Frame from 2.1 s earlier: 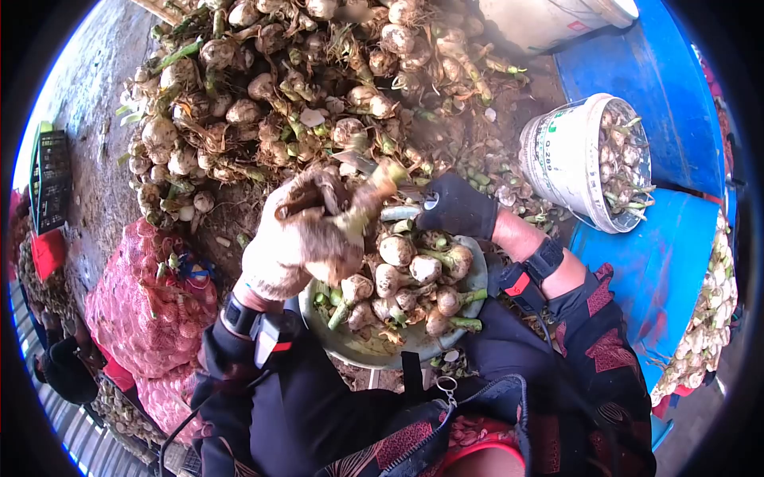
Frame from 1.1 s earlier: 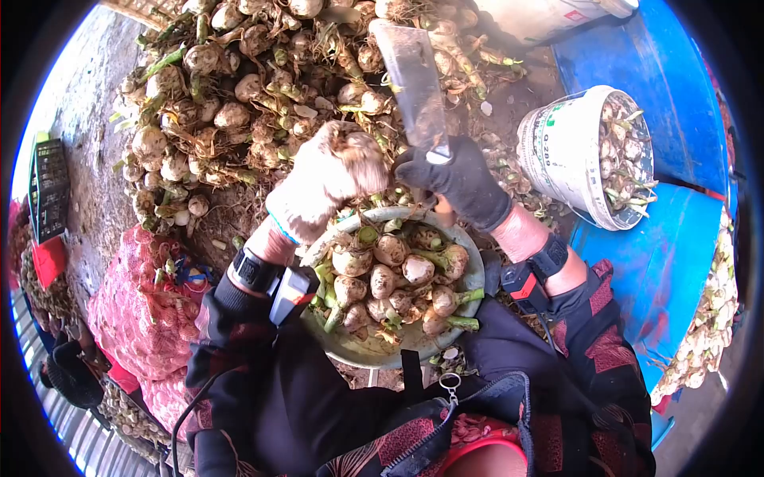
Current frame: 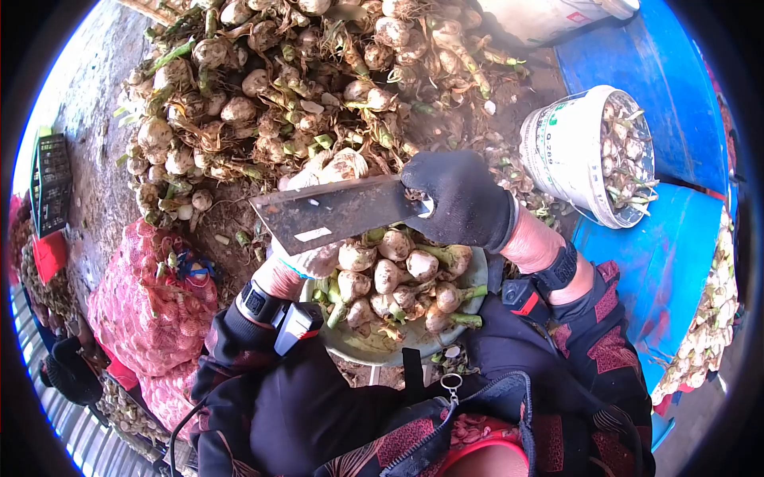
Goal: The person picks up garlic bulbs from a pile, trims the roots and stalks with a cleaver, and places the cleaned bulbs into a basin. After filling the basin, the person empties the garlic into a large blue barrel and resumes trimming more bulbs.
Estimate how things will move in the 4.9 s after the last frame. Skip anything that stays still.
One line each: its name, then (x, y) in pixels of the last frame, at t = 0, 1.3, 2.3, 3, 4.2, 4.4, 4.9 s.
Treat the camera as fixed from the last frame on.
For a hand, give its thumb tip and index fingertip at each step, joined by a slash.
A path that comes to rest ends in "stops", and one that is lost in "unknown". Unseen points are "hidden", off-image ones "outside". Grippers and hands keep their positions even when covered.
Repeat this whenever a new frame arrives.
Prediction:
steel cleaver: (334, 212) (416, 91) (412, 132) (410, 127) (347, 215) (397, 159) (415, 92)
garlic bulb with stalk: (341, 171) (344, 219) (368, 282) stops
garlic bulb with stalk: hidden hidden hidden (274, 180) (350, 179) (387, 262) (366, 215)
left hand: (332, 235)/(350, 209) (342, 191)/(353, 178) (357, 148)/(343, 144) (268, 206)/(263, 189) (339, 240)/(349, 210) (363, 305)/(371, 237) (398, 250)/(394, 167)
right hand: (402, 202)/(410, 190) (407, 187)/(416, 175) (427, 201)/(435, 194) (424, 195)/(436, 194) (403, 207)/(401, 194) (442, 179)/(444, 167) (404, 181)/(416, 176)

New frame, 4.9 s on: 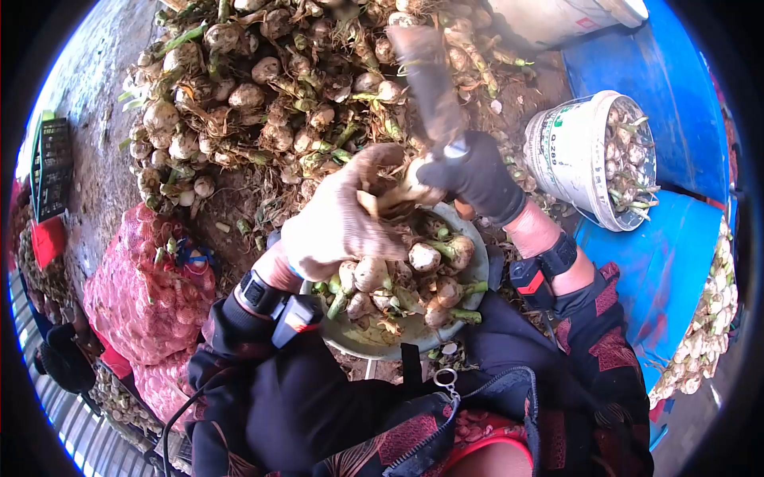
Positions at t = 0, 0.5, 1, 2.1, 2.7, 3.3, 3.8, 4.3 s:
steel cleaver: (430, 83) (385, 104) (418, 132) (406, 131) (356, 179) (358, 192) (368, 199) (380, 123)
garlic bulb with stalk: (372, 205) (357, 196) (400, 251) stops
garlic bulb with stalk: hidden hidden hidden (308, 142) (373, 163) (351, 166) (357, 209) (336, 187)
left hand: (408, 238)/(405, 156) (363, 174)/(374, 163) (355, 244)/(375, 225) (315, 164)/(291, 142) (350, 215)/(374, 201) (361, 229)/(378, 198) (371, 232)/(378, 197) (344, 227)/(344, 164)
right hand: (415, 170)/(427, 166) (404, 190)/(418, 175) (441, 191)/(449, 182) (429, 194)/(438, 190) (416, 200)/(420, 184) (420, 206)/(424, 189) (420, 203)/(421, 190) (440, 172)/(443, 162)

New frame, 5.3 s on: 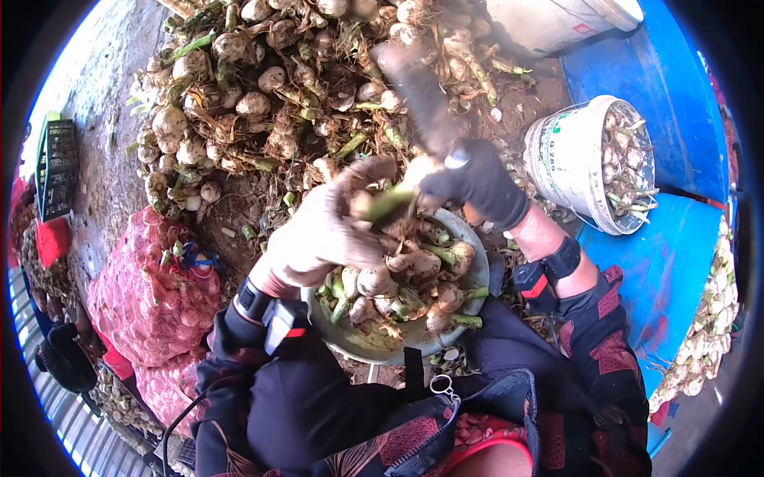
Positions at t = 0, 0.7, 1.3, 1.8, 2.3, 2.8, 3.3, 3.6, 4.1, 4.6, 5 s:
steel cleaver: (418, 98) (347, 159) (395, 143) (396, 141) (355, 157) (324, 217) (383, 174) (382, 147) (357, 242) (378, 163) (381, 133)
garlic bulb with stalk: (362, 206) (320, 191) (329, 291) stops
garlic bulb with stalk: hidden hidden (314, 153) (344, 163) (305, 166) (333, 181) (359, 248) (349, 212) (356, 214) (322, 170) (297, 167)
left hand: (388, 231)/(391, 167) (351, 201)/(350, 188) (310, 178)/(331, 159) (352, 180)/(349, 145) (317, 173)/(319, 150) (331, 233)/(340, 209) (352, 261)/(354, 204) (350, 239)/(336, 181) (349, 263)/(361, 211) (274, 182)/(320, 170) (265, 148)/(305, 143)
right hand: (429, 187)/(421, 178) (400, 192)/(415, 181) (422, 200)/(437, 192) (422, 199)/(437, 191) (403, 205)/(414, 184) (395, 205)/(402, 196) (428, 191)/(432, 184) (433, 193)/(436, 182) (420, 232)/(419, 214) (434, 205)/(439, 197) (399, 202)/(409, 198)

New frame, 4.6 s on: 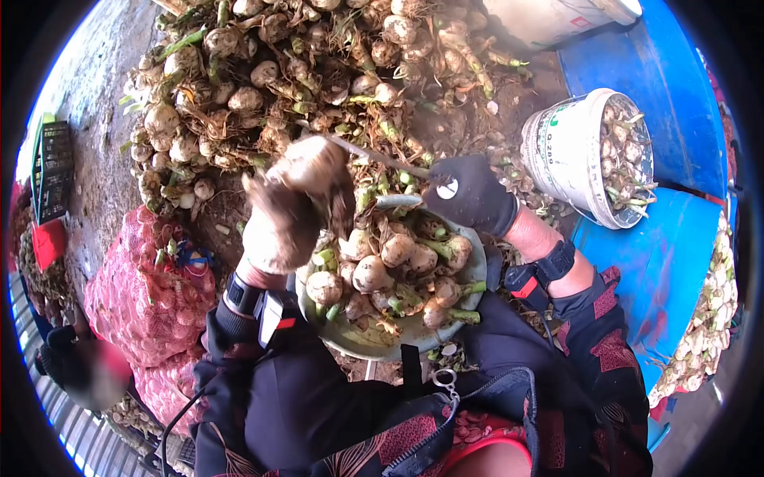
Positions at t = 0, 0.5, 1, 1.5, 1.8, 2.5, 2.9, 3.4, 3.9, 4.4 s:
steel cleaver: (372, 156) (375, 125) (358, 138) (419, 120) (467, 107) (417, 129) (364, 178) (366, 163) (350, 217) (412, 97)
garlic bulb with stalk: (315, 165) (290, 161) (278, 187) (331, 256) (359, 240) stops
garlic bulb with stalk: hidden hidden hidden hidden (381, 98) (356, 141) (350, 154) (359, 208) (347, 178) (409, 201)
left hand: (266, 177)/(313, 164) (255, 142)/(297, 136) (265, 169)/(280, 166) (324, 300)/(352, 251) (396, 119)/(369, 100) (368, 158)/(367, 136) (360, 198)/(363, 168) (371, 246)/(387, 224) (359, 226)/(362, 182) (391, 220)/(395, 196)
right hand: (431, 198)/(435, 190) (394, 196)/(404, 191) (387, 204)/(398, 195) (428, 194)/(435, 193) (461, 172)/(467, 179) (442, 184)/(451, 181) (427, 198)/(430, 180) (419, 194)/(426, 186) (418, 204)/(421, 188) (422, 184)/(436, 190)

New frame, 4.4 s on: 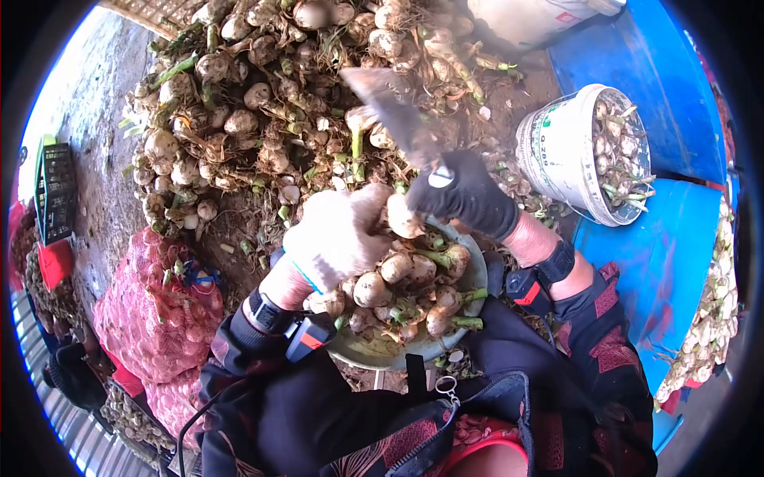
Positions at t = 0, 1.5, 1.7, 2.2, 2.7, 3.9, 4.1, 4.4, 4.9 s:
steel cleaver: (394, 116) (432, 135) (435, 131) (365, 192) (378, 202) (438, 98) (451, 98) (396, 164) (415, 121)
garlic bulb with stalk: (403, 215) (396, 244) (396, 244) (396, 244) hidden hidden hidden hidden hidden
garlic bulb with stalk: (359, 119) (361, 114) (364, 114) (368, 154) (371, 174) (363, 242) (361, 242) (355, 246) (304, 235)
left hand: (383, 237)/(386, 213) (353, 133)/(339, 118) (350, 145)/(343, 114) (360, 196)/(367, 170) (370, 227)/(377, 200) (367, 211)/(377, 188) (365, 200)/(366, 181) (349, 212)/(351, 196) (265, 191)/(295, 171)
right hand: (407, 202)/(424, 205) (445, 192)/(457, 193) (451, 183)/(461, 179) (425, 195)/(430, 185) (426, 192)/(434, 186) (443, 188)/(448, 175) (446, 186)/(453, 178) (438, 220)/(441, 211) (439, 184)/(448, 180)

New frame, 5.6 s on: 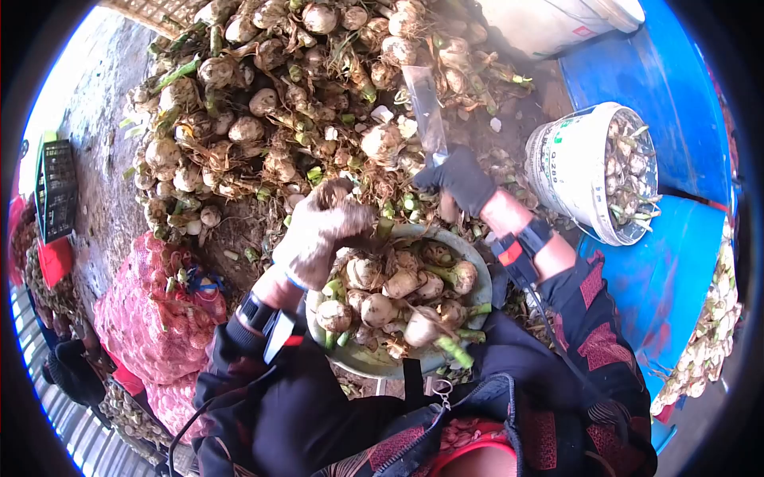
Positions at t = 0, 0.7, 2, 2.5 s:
steel cleaver: (425, 110) (344, 227) (391, 201) (397, 156)
garlic bulb with stalk: (382, 143) (344, 175) (321, 156) (311, 169)
left hand: (364, 211)/(360, 193) (330, 237)/(338, 212) (274, 174)/(340, 151) (275, 180)/(320, 153)
right hand: (417, 183)/(424, 176) (411, 217)/(420, 205) (439, 239)/(443, 227) (416, 222)/(419, 200)

